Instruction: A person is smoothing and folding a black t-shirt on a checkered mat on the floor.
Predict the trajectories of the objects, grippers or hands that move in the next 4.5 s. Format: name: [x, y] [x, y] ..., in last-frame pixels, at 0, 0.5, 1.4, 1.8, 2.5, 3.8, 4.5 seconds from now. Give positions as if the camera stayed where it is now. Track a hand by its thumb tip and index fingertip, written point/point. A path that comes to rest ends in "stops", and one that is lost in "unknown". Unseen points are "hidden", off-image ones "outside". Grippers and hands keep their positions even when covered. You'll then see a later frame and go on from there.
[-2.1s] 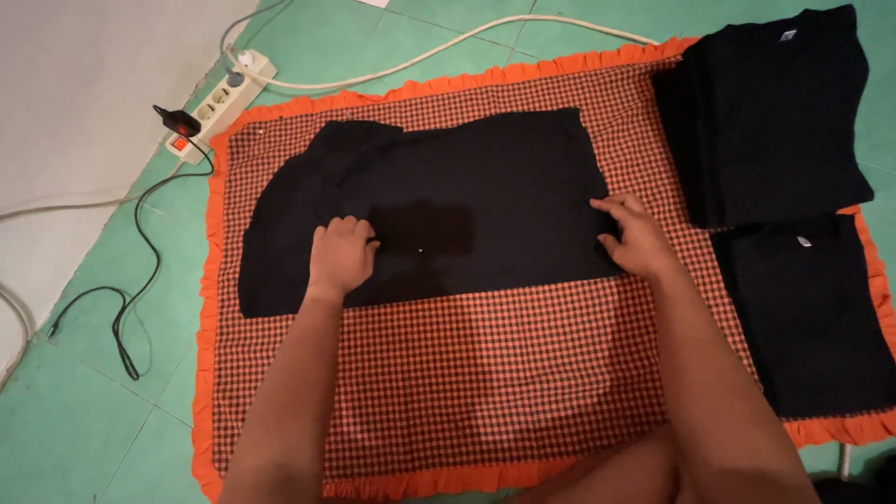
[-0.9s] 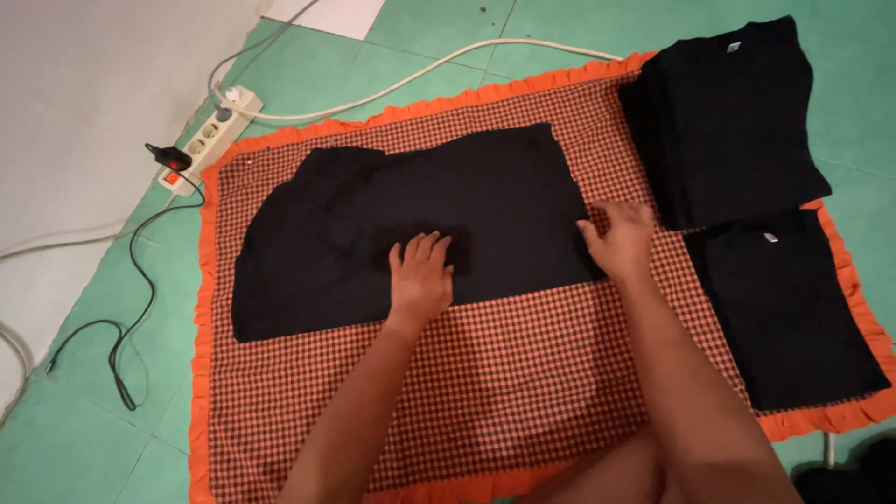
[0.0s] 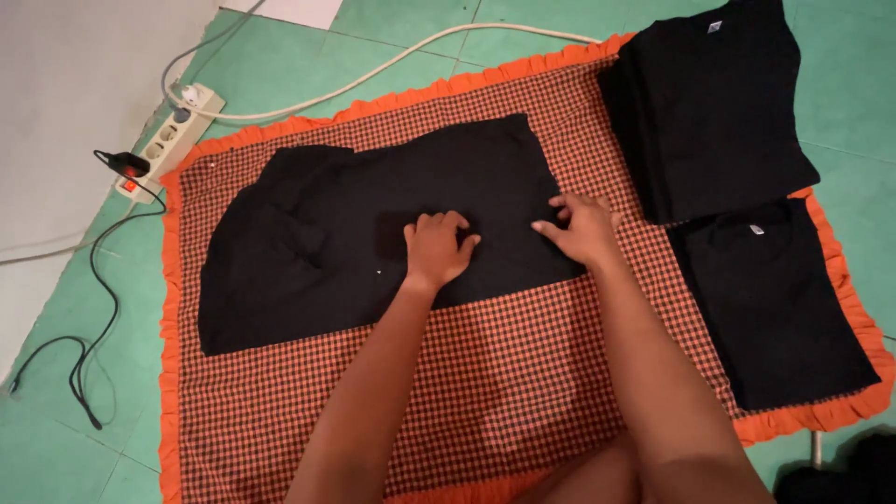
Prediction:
left hand: [474, 237]/[463, 230] [471, 233]/[462, 225] [479, 229]/[469, 223] [477, 227]/[471, 224] [334, 286]/[329, 273] [233, 355]/[215, 337] [223, 341]/[214, 344]
right hand: [540, 226]/[553, 206] [548, 221]/[556, 207] [552, 235]/[570, 208] [560, 222]/[551, 220] [503, 273]/[509, 227] [383, 320]/[398, 267] [383, 319]/[398, 266]

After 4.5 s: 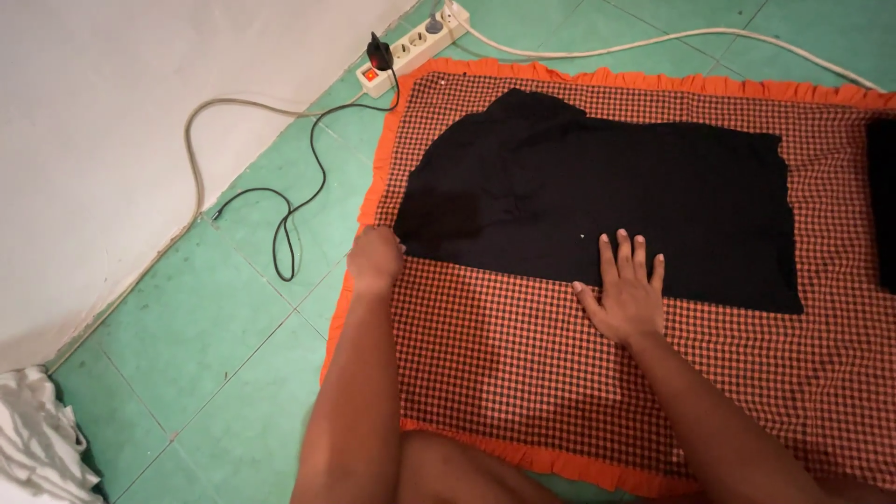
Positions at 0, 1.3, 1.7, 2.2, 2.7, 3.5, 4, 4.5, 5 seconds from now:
left hand: [399, 248]/[389, 248] [451, 249]/[449, 223] [453, 248]/[447, 221] [451, 249]/[442, 217] [449, 254]/[438, 215] [477, 239]/[458, 194] [469, 228]/[448, 194] [469, 227]/[447, 188] [451, 210]/[454, 198]
right hand: [575, 284]/[603, 240] [517, 210]/[522, 171] [486, 170]/[483, 163] [512, 165]/[474, 140] [518, 170]/[475, 141] [481, 143]/[474, 111] [465, 142]/[463, 119] [472, 142]/[475, 120] [474, 172]/[476, 164]

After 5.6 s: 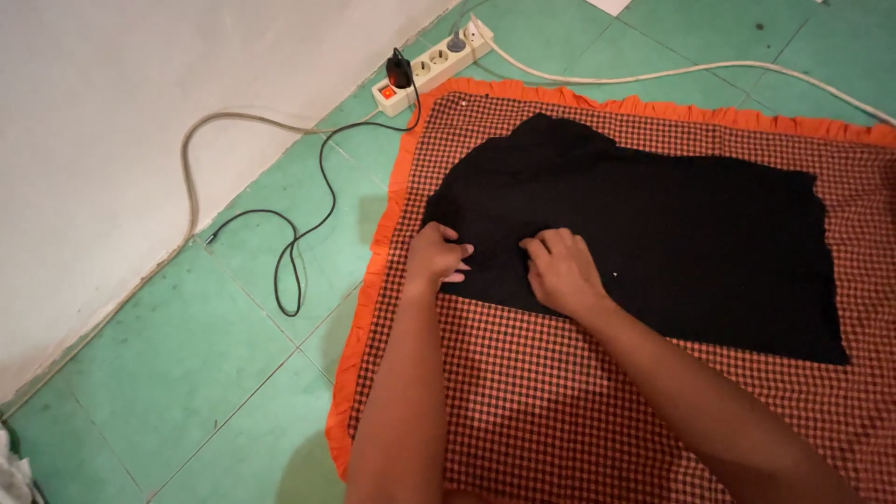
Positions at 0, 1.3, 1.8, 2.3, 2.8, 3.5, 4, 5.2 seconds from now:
left hand: [470, 248]/[452, 237] [473, 243]/[466, 229] [508, 253]/[477, 209] [512, 235]/[509, 206] [524, 261]/[498, 207] [495, 213]/[497, 190] [540, 143]/[544, 101] [551, 140]/[549, 121]
right hand: [532, 268]/[526, 245] [523, 294]/[530, 278] [508, 288]/[540, 225] [539, 268]/[537, 232] [527, 281]/[555, 223] [620, 239]/[628, 220] [748, 189]/[759, 147] [810, 182]/[823, 171]

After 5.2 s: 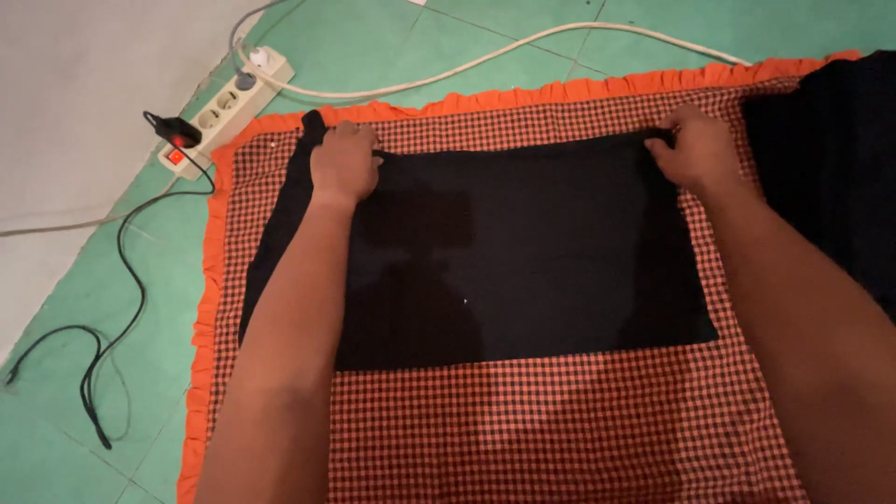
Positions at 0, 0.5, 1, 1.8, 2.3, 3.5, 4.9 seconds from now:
black t-shirt: [479, 252] [469, 256] [469, 256] [469, 256] [469, 256] [480, 253] [480, 304]
left hand: [377, 162]/[367, 142] [503, 242]/[475, 187] [503, 242]/[470, 183] [327, 234]/[291, 189] [331, 243]/[303, 201] [325, 175]/[295, 132] [287, 301]/[286, 278]
right hand: [655, 141]/[665, 126] [536, 245]/[533, 195] [548, 201]/[564, 154] [519, 239]/[526, 188] [390, 240]/[380, 186] [442, 178]/[459, 159] [434, 328]/[432, 299]

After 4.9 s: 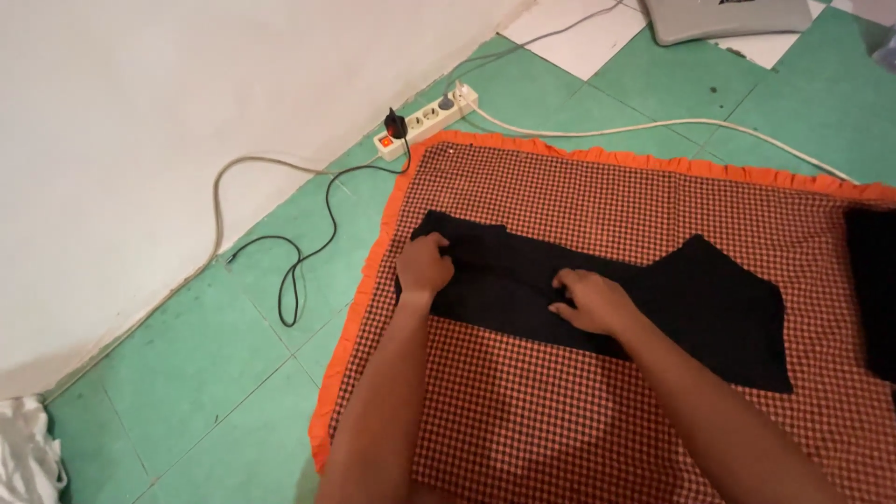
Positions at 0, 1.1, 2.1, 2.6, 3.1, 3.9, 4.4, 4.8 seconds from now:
black t-shirt: [595, 302] [577, 301] [579, 297] [579, 297] [580, 294] [581, 298] [576, 298] [591, 293]
left hand: [445, 260]/[446, 244] [422, 254]/[424, 231] [421, 243]/[422, 224] [420, 244]/[418, 220] [405, 240]/[423, 219] [510, 289]/[502, 266] [517, 296]/[518, 287] [514, 284]/[521, 272]
right hand: [556, 309]/[557, 288] [471, 320]/[467, 309] [435, 361]/[438, 355] [432, 362]/[425, 357] [445, 369]/[422, 355] [594, 303]/[587, 277] [711, 284]/[698, 267] [777, 238]/[785, 222]

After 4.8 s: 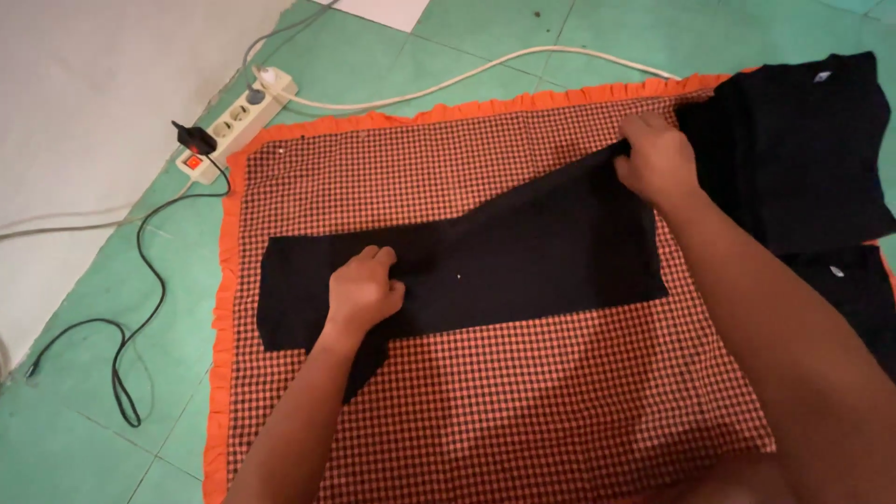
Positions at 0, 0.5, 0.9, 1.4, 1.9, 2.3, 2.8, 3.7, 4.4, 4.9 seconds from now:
left hand: [387, 283]/[390, 267] [384, 295]/[393, 286] [385, 302]/[396, 291] [405, 299]/[412, 292] [404, 295]/[416, 285] [403, 298]/[411, 290] [495, 261]/[494, 235] [533, 285]/[493, 223] [333, 272]/[279, 245] [280, 264]/[277, 264]
right hand: [622, 155]/[624, 137] [654, 256]/[641, 239] [639, 225]/[649, 207] [629, 207]/[620, 196] [626, 273]/[622, 263] [636, 270]/[635, 269] [551, 251]/[558, 218] [526, 274]/[541, 218] [582, 274]/[609, 212] [440, 323]/[424, 293]

